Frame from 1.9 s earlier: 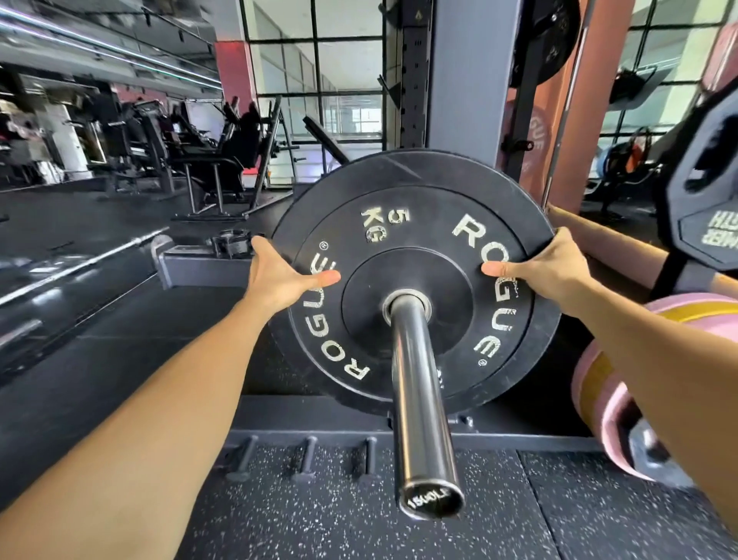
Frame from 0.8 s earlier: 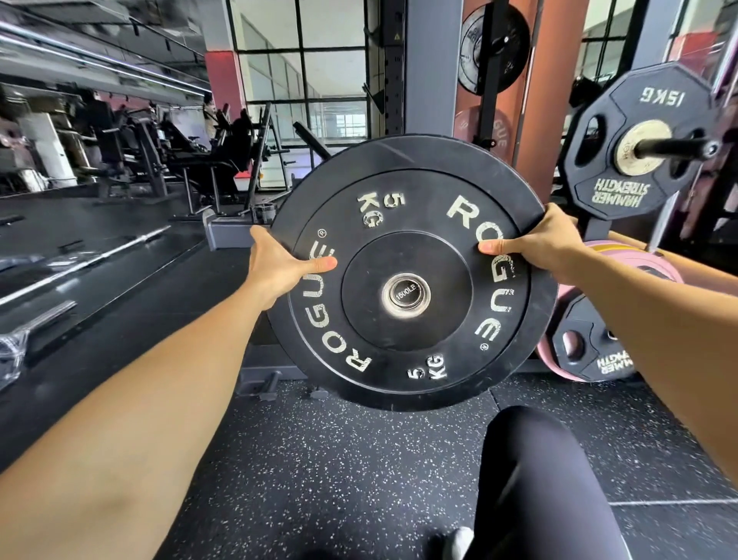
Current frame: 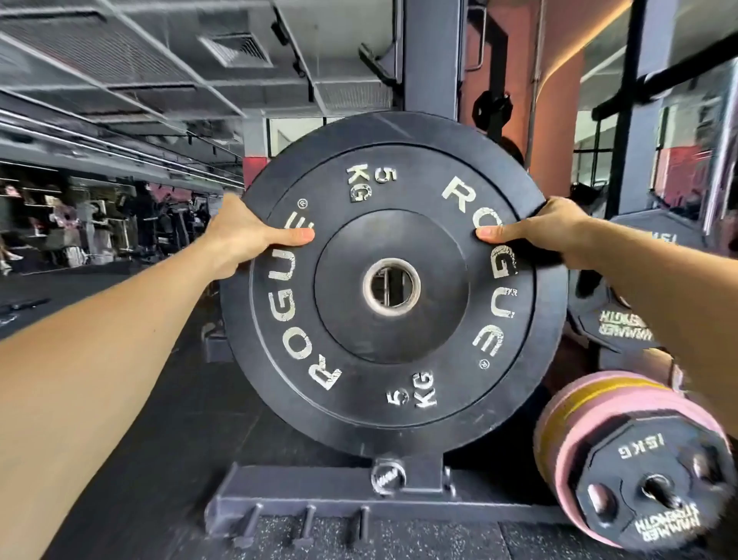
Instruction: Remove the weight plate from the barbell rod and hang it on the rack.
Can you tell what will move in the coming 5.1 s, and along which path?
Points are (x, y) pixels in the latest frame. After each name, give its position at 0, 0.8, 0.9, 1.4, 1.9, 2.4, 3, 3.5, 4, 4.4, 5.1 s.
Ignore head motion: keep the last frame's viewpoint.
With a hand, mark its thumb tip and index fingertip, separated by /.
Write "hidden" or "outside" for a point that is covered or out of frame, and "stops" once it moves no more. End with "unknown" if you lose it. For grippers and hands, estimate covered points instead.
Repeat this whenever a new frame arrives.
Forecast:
large black Rogue 5 kg plate: (392, 285) (421, 63) (430, 56) (513, 63) (656, 76) (684, 99) (646, 125) (612, 136) (600, 139) (603, 136) (629, 123)
left hand: (315, 235)/(275, 215) outside outside outside outside outside (698, 3)/(640, 3) (643, 44)/(597, 40) (625, 56)/(586, 48) (626, 58)/(573, 46) outside
right hand: (476, 237)/(496, 221) outside outside outside outside outside outside outside (722, 41)/(717, 48) (722, 46)/outside outside

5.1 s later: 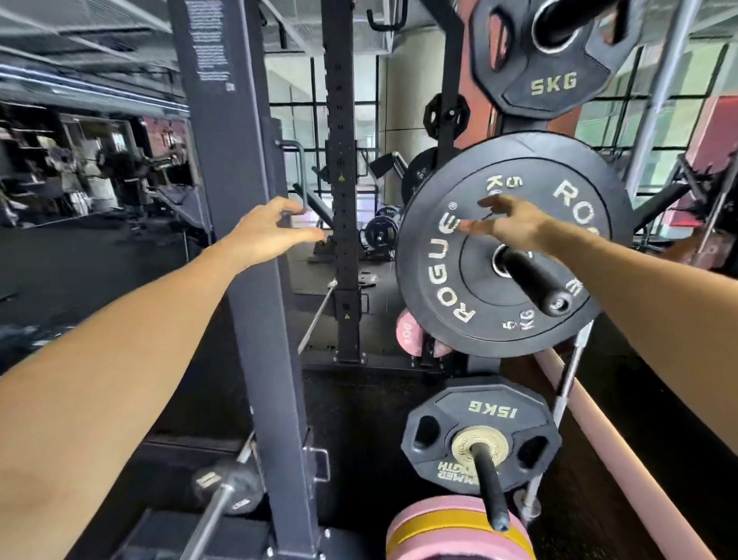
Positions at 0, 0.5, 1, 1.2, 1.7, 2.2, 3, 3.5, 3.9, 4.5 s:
small black Hammer Strength 2.5 kg plate: (227, 487) (227, 487) (227, 487) (227, 487) (227, 487) (227, 487) (230, 478) (218, 509) outside outside
left hand: (317, 228)/(297, 205) (77, 238)/(83, 215) (90, 230)/(95, 212) (90, 226)/(98, 212) (124, 328)/(132, 311) (166, 444)/(170, 423) (194, 500)/(197, 471) (176, 515)/(188, 493) outside/(143, 558) outside
right hand: (455, 224)/(473, 202) (225, 243)/(270, 219) (193, 232)/(234, 214) (185, 233)/(226, 215) (190, 343)/(228, 320) (214, 452)/(243, 427) (244, 492)/(257, 476) (238, 520)/(241, 509) outside outside

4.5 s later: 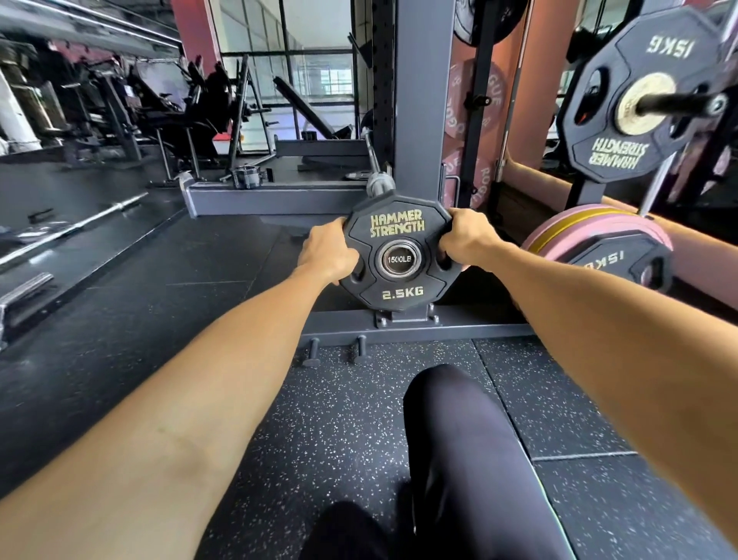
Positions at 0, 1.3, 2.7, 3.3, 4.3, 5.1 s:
small black Hammer Strength 2.5 kg plate: (399, 254) outside outside outside outside outside
left hand: (341, 252)/(350, 242) outside outside outside outside outside
right hand: (450, 241)/(437, 231) outside outside outside outside outside

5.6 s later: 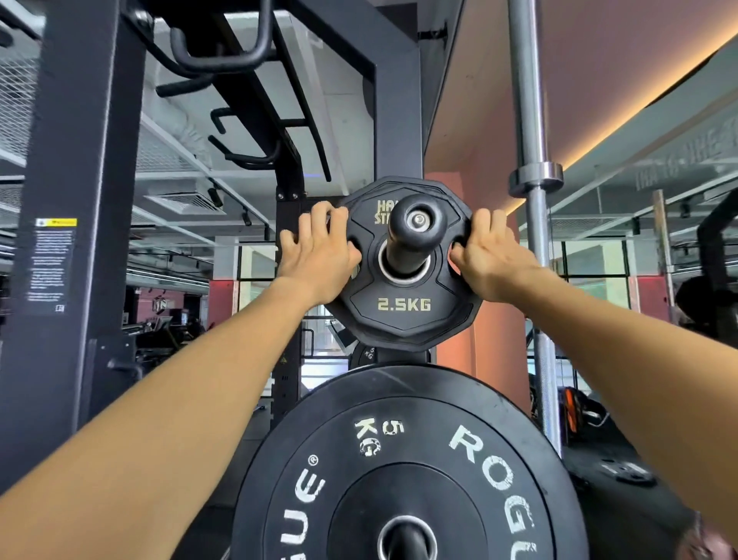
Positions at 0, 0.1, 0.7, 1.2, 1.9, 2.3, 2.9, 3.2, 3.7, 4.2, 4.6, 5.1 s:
large black Rogue 5 kg plate: (408, 494) (408, 494) (408, 494) (407, 524) (408, 521) (411, 554) outside outside outside outside outside outside
left hand: (347, 243)/(339, 213) (348, 248)/(336, 212) (339, 417)/(327, 380) (335, 488)/(267, 414) (334, 497)/(271, 454) (326, 540)/(251, 473) outside/(191, 526) outside/(148, 549) unknown
right hand: (454, 244)/(472, 242) (455, 250)/(472, 244) (463, 419)/(490, 372) (477, 494)/(536, 412) (479, 484)/(527, 435) (509, 535)/(562, 472) outside/(631, 535) outside/(638, 557) unknown

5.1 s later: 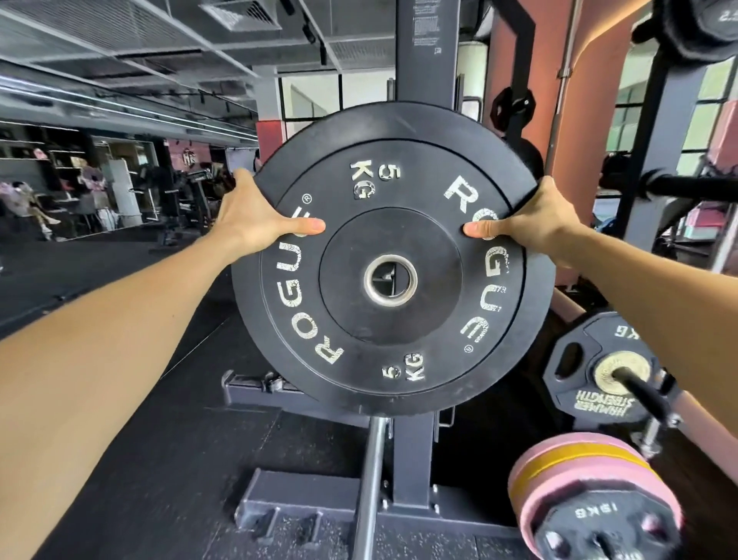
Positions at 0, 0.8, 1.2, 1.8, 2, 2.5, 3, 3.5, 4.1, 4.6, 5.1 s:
large black Rogue 5 kg plate: (391, 271) (372, 435) (367, 501) (373, 521) (373, 516) (376, 497) (380, 459) (383, 422) (386, 399) (385, 394) (373, 398)
left hand: (323, 227)/(261, 194) (288, 506)/(236, 443) outside/(239, 519) outside/(268, 521) outside/(264, 528) (300, 555)/(268, 508) (317, 493)/(289, 456) (331, 440)/(307, 413) (339, 410)/(318, 387) (340, 405)/(318, 381) (352, 382)/(338, 349)
right hand: (465, 228)/(515, 195) (417, 520)/(469, 462) outside/(457, 531) outside/(450, 529) outside/(449, 530) outside/(450, 524) (406, 497)/(442, 467) (406, 444)/(437, 421) (406, 414)/(434, 393) (407, 406)/(433, 387) (409, 379)/(428, 348)

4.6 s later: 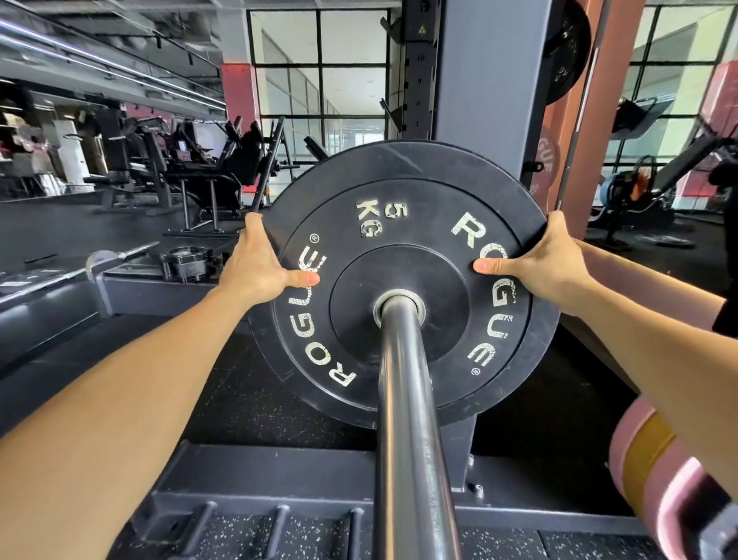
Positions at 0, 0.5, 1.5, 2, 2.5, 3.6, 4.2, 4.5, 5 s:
large black Rogue 5 kg plate: (399, 299) (377, 305) (377, 305) (377, 305) hidden hidden hidden hidden hidden
left hand: (319, 278)/(270, 231) (354, 155)/(313, 97) unknown
right hand: (474, 264)/(526, 229) (523, 120)/(539, 100) unknown

